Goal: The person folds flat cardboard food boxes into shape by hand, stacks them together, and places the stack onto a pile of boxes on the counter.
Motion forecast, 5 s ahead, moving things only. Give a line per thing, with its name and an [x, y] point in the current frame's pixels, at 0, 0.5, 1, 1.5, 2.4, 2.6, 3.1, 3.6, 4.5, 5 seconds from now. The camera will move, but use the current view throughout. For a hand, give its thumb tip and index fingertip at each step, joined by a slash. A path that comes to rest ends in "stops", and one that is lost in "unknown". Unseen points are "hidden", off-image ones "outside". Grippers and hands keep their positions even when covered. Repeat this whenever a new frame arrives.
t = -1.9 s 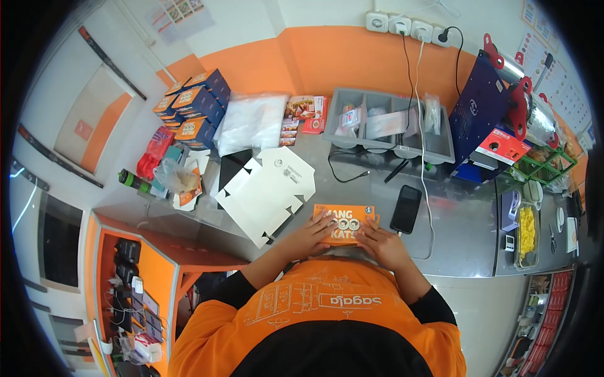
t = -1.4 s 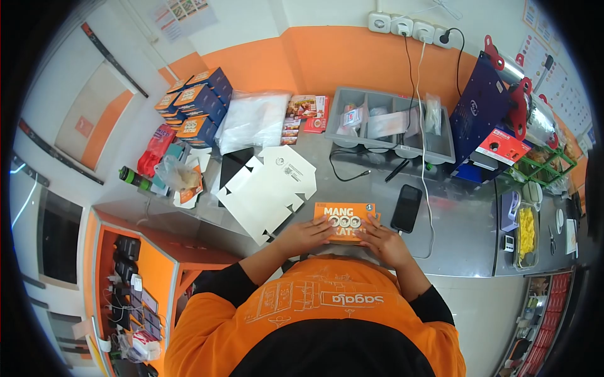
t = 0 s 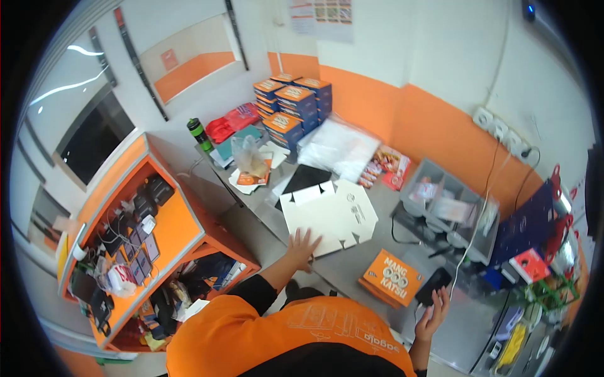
orange and blue Mang Katsu box with white inside: [329, 217] [330, 214] [342, 213] [349, 206] [288, 220] [296, 208] [339, 212] [334, 218] [349, 282] [346, 263]
left hand: [308, 262]/[317, 238] [317, 246]/[313, 243] [342, 237]/[338, 244] [345, 216]/[348, 217] [300, 245]/[299, 227] [312, 247]/[315, 230] [353, 248]/[357, 244] [368, 261]/[372, 247] [339, 290]/[346, 291] [341, 287]/[346, 294]
right hand: [430, 306]/[433, 293] [419, 285]/[413, 277] [412, 284]/[402, 278] [372, 279]/[384, 252] [321, 268]/[309, 252] [331, 276]/[321, 261] [365, 275]/[364, 260] [376, 264]/[378, 246] [362, 279]/[360, 257] [353, 275]/[356, 257]

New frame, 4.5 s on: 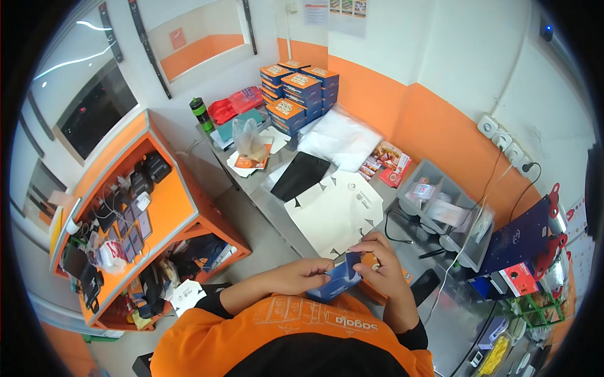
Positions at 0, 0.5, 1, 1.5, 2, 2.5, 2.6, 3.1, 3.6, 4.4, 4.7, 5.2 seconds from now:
orange and blue Mang Katsu box with white inside: [338, 273] [336, 254] [337, 270] [343, 225] [334, 250] [324, 270] [323, 273] [319, 276] [324, 270] [332, 228] [334, 229] [348, 229]
left hand: [327, 281]/[334, 283] [329, 278]/[334, 285] [333, 287]/[336, 286] [302, 255]/[317, 234] [315, 219]/[317, 192] [330, 270]/[327, 271] [330, 275]/[326, 275] [324, 283]/[326, 283] [326, 268]/[339, 260] [336, 233]/[341, 222] [345, 243]/[349, 222] [345, 237]/[346, 214]
right hand: [352, 272]/[352, 249] [343, 267]/[348, 249] [341, 276]/[340, 266] [401, 240]/[386, 229] [351, 277]/[353, 257] [350, 278]/[350, 260] [344, 285]/[340, 271] [341, 278]/[335, 268] [342, 271]/[338, 258] [339, 265]/[351, 249] [347, 266]/[355, 251] [373, 267]/[378, 254]

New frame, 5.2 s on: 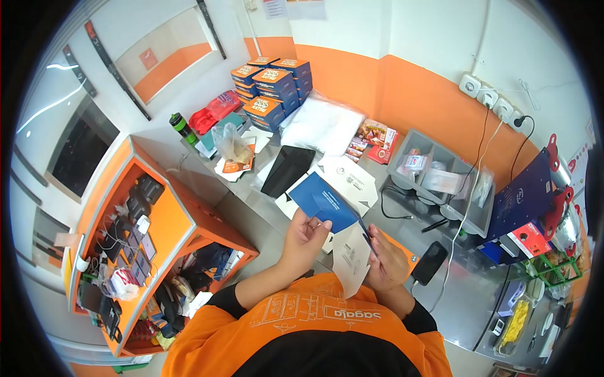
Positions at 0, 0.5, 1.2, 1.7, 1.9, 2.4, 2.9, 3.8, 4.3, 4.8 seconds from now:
orange and blue Mang Katsu box with white inside: [330, 217] [328, 215] [361, 218] [349, 199] [355, 201] [350, 243] [306, 245] [231, 248] [192, 259] [193, 260]
left hand: [330, 226]/[326, 202] [341, 242]/[347, 221] [334, 240]/[357, 228] [322, 196]/[319, 191] [328, 213]/[313, 205] [319, 216]/[336, 193] [279, 231]/[288, 222] [196, 227]/[202, 226] [171, 237]/[173, 234] [170, 236]/[174, 235]
right hand: [364, 253]/[366, 239] [348, 258]/[353, 235] [398, 212]/[401, 194] [405, 211]/[391, 196] [382, 240]/[393, 215] [394, 212]/[392, 200] [331, 215]/[328, 206] [229, 217]/[234, 207] [202, 225]/[198, 217] [197, 225]/[195, 224]

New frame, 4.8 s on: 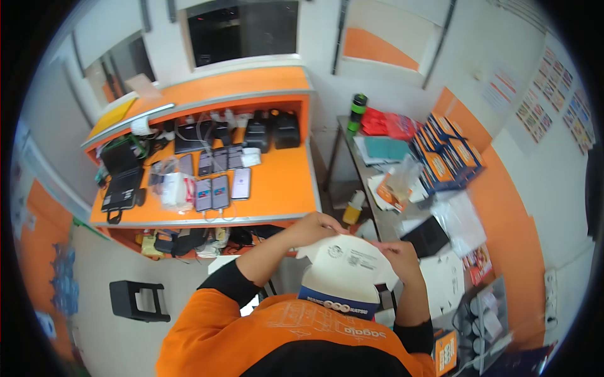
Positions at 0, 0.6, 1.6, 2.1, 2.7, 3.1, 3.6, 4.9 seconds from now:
orange and blue Mang Katsu box with white inside: [344, 276] [336, 278] [335, 274] [329, 286] [335, 245] [334, 242] [333, 241] [339, 240]
left hand: [336, 232]/[341, 235] [338, 239]/[341, 239] [307, 220]/[319, 245] [303, 276]/[293, 262] [328, 256]/[313, 214] [322, 253]/[309, 217] [322, 262]/[284, 220] [307, 243]/[297, 229]
right hand: [379, 251]/[374, 246] [345, 247]/[350, 247] [377, 249]/[361, 254] [357, 272]/[353, 275] [342, 249]/[344, 227] [363, 239]/[359, 229] [368, 263]/[390, 226] [352, 265]/[388, 230]

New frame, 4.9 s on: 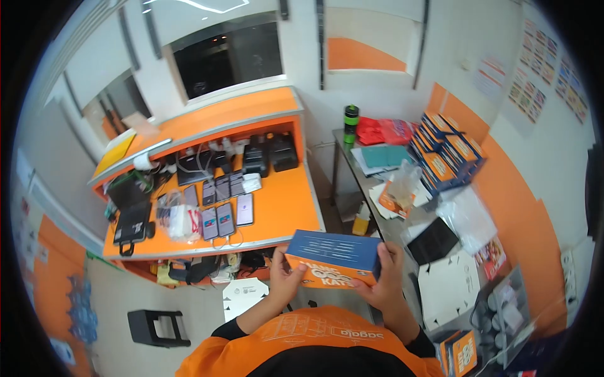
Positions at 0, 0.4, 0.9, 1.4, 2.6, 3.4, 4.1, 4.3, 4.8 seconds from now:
orange and blue Mang Katsu box with white inside: [333, 259] [338, 257] [338, 250] [339, 268] [442, 366] [475, 355] stops
left hand: [304, 264]/[295, 251] [309, 261]/[302, 253] [307, 263]/[306, 242] [307, 264]/[300, 242] [439, 364]/[464, 338] [458, 360]/[479, 346] [466, 356]/[478, 355] [459, 357]/[472, 360] [476, 333]/[481, 322]
right hand: [348, 282]/[379, 246] [356, 276]/[382, 239] [360, 265]/[381, 228] [366, 269]/[374, 244] outside/[455, 368] outside/[490, 358] [473, 373]/[482, 361] [466, 375]/[477, 363] outside/[494, 369]

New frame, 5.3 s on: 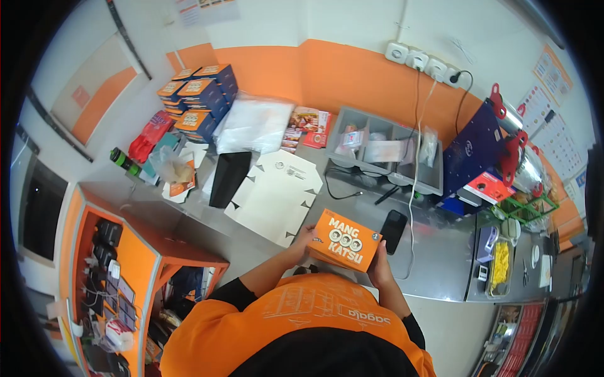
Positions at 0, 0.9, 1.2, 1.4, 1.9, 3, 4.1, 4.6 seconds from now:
flat cardboard box blank, white inside: [275, 197] [278, 198] [272, 195] [264, 192] [262, 190] [193, 254] [198, 247] [218, 241]
left hand: [318, 228]/[317, 225] [229, 206]/[225, 207] [218, 195]/[219, 197] [210, 183]/[215, 184] [207, 196]/[210, 194] [226, 286]/[206, 275] [221, 274]/[209, 256] [245, 265]/[228, 253]
right hand: [385, 241]/[366, 236] [432, 253]/[422, 242] [429, 251]/[420, 239] [415, 240]/[413, 225] [312, 264]/[301, 258] [235, 281]/[214, 275] [252, 286]/[228, 275] [264, 284]/[245, 280]

